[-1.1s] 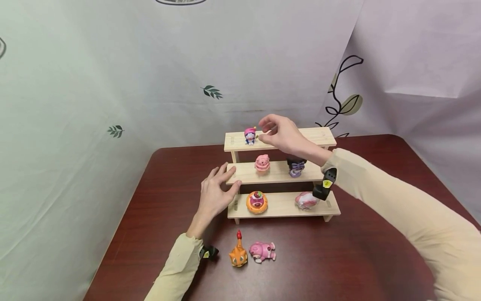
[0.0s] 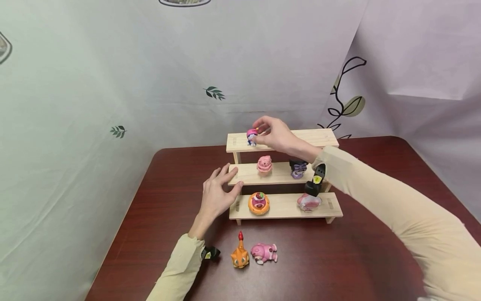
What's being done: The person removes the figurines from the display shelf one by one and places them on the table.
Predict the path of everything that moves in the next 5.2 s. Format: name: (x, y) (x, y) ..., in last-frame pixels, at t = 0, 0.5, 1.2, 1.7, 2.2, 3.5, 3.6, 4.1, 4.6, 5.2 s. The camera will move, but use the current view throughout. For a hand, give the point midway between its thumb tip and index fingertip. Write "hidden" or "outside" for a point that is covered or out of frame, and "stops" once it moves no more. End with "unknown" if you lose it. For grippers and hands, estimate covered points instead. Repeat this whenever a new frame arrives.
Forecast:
small white figurine with pink hat: (252, 136) (252, 137) (252, 136) (254, 135) (257, 135) (268, 138) (269, 139) (272, 144) (276, 148) (280, 158)
right hand: (250, 134) (248, 134) (248, 135) (250, 133) (252, 133) (264, 138) (265, 138) (269, 141) (272, 146) (276, 159)

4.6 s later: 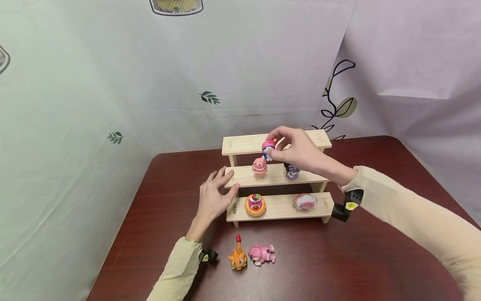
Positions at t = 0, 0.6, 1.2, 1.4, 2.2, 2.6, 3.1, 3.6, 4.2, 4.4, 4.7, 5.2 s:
small white figurine with pink hat: (268, 150) (273, 159) (276, 168) (277, 170) (282, 184) (283, 190) (284, 199) (286, 205) (285, 215) (285, 219) (285, 223) (285, 228)
right hand: (265, 148) (269, 160) (273, 167) (274, 170) (279, 184) (280, 192) (282, 201) (283, 208) (283, 218) (282, 221) (283, 226) (283, 232)

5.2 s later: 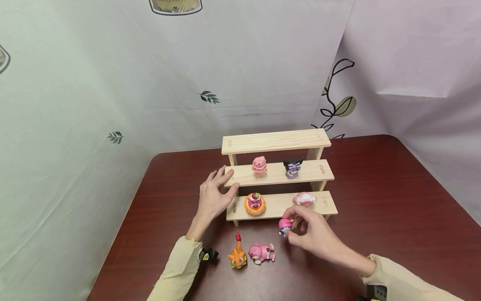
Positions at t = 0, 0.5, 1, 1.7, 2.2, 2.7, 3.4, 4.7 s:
small white figurine with pink hat: (285, 227) (286, 231) (285, 238) (284, 243) (283, 246) stops
right hand: (283, 231) (283, 235) (283, 242) (282, 248) (281, 252) stops

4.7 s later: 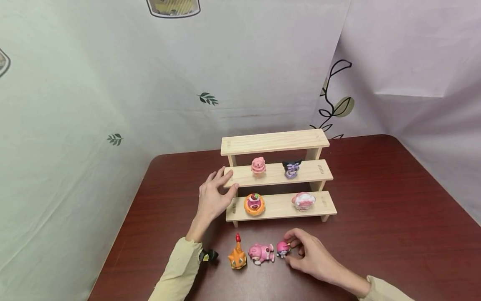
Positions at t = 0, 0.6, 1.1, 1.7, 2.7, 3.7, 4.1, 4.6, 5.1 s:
right hand: (283, 254) (302, 245) (313, 209) (309, 184) (299, 172) (292, 169) stops

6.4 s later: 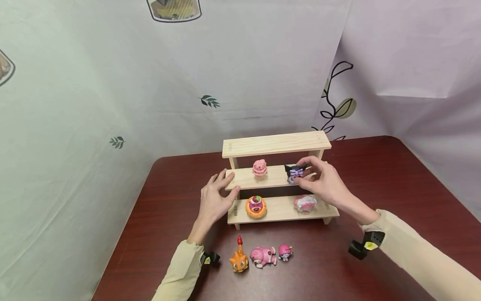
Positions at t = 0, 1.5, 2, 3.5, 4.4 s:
black and purple Kuromi figurine: (295, 174) (297, 190) (299, 194) (305, 216) (308, 226)
right hand: (294, 175) (297, 190) (298, 195) (304, 216) (308, 229)

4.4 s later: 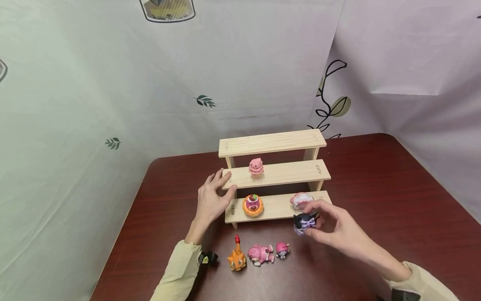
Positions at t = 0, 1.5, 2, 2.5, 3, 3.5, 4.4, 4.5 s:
black and purple Kuromi figurine: (304, 223) (304, 232) (304, 234) (303, 237) (302, 239) stops
right hand: (304, 226) (303, 235) (303, 237) (301, 239) (300, 241) (298, 243) stops

